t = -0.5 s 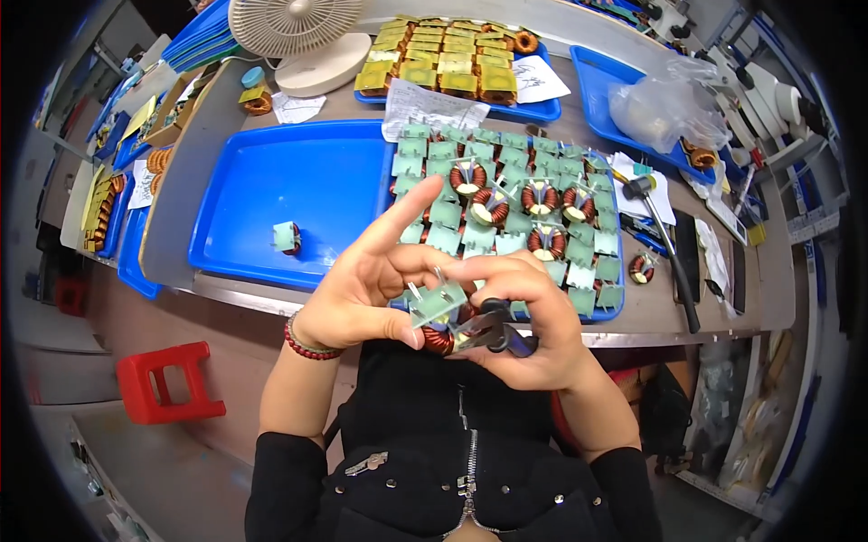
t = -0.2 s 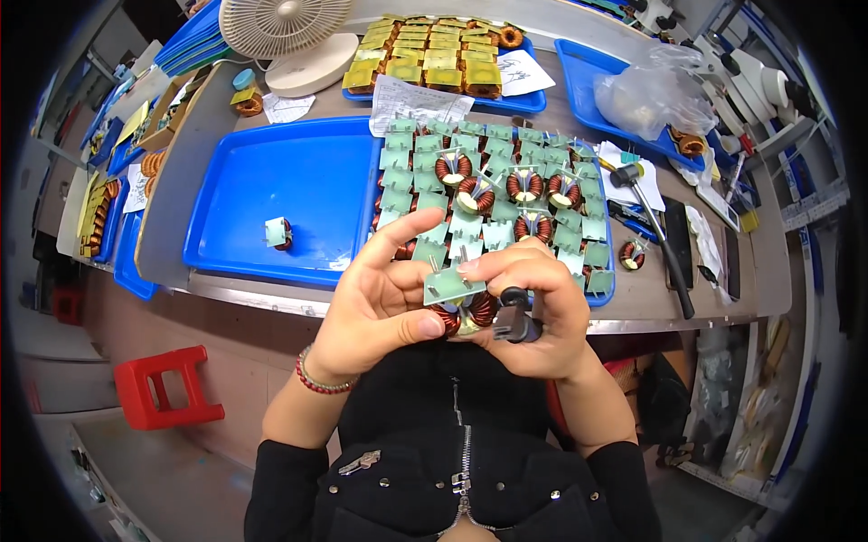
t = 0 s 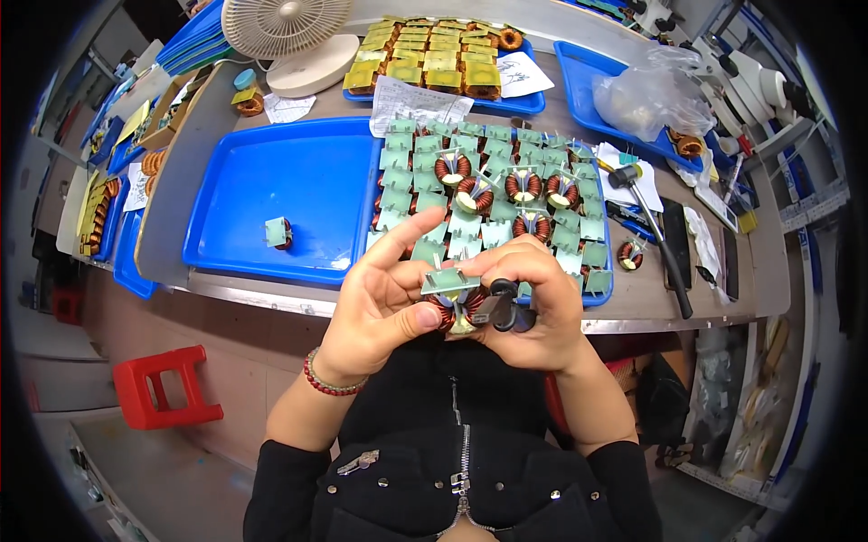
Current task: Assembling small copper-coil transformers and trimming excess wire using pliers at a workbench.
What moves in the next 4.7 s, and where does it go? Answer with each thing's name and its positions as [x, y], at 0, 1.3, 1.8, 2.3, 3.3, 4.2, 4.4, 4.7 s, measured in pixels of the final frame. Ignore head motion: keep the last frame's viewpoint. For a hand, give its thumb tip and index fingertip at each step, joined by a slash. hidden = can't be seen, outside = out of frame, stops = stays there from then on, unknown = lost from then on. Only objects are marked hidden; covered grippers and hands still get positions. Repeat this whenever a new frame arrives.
blue-handled pliers: [499, 308] [494, 316] [493, 312] [524, 304] [478, 296] [462, 200] [471, 233] [468, 288]
copper-coil transformer with green base: [456, 299] [428, 276] [426, 275] [465, 292] [454, 264] [436, 220] stops
copper-coil transformer with green base: [278, 233] [278, 233] [278, 233] [278, 233] [278, 233] [278, 226] [310, 239] [395, 288]
left hand: [440, 318]/[433, 213] [418, 315]/[425, 211] [428, 319]/[420, 222] [423, 294]/[454, 219] [465, 298]/[454, 215] [289, 242]/[279, 204] [312, 256]/[299, 186] [386, 298]/[373, 192]
right hand: [467, 319]/[485, 281] [507, 342]/[514, 296] [517, 335]/[509, 291] [473, 329]/[510, 267] [477, 286]/[490, 264] [451, 242]/[470, 188] [424, 303]/[449, 215] [412, 334]/[436, 268]

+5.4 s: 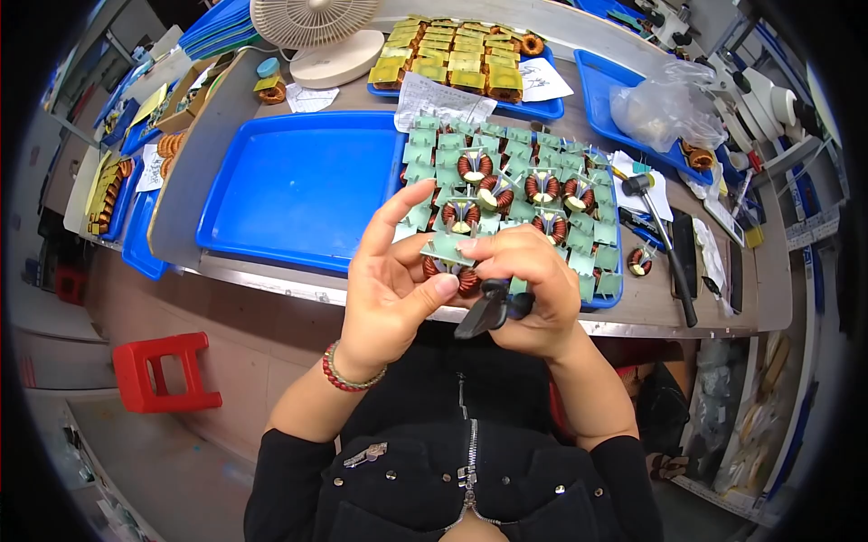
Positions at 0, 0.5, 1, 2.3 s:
blue-handled pliers: [494, 306] [528, 280] [518, 309] [645, 323]
copper-coil transformer with green base: [452, 264] [467, 274] [442, 261] [468, 311]
left hand: [460, 283]/[429, 186] [417, 275]/[456, 211] [419, 298]/[411, 200] [436, 290]/[452, 223]
right hand: [459, 297]/[486, 267] [465, 332]/[502, 256] [516, 337]/[531, 283] [630, 327]/[655, 310]

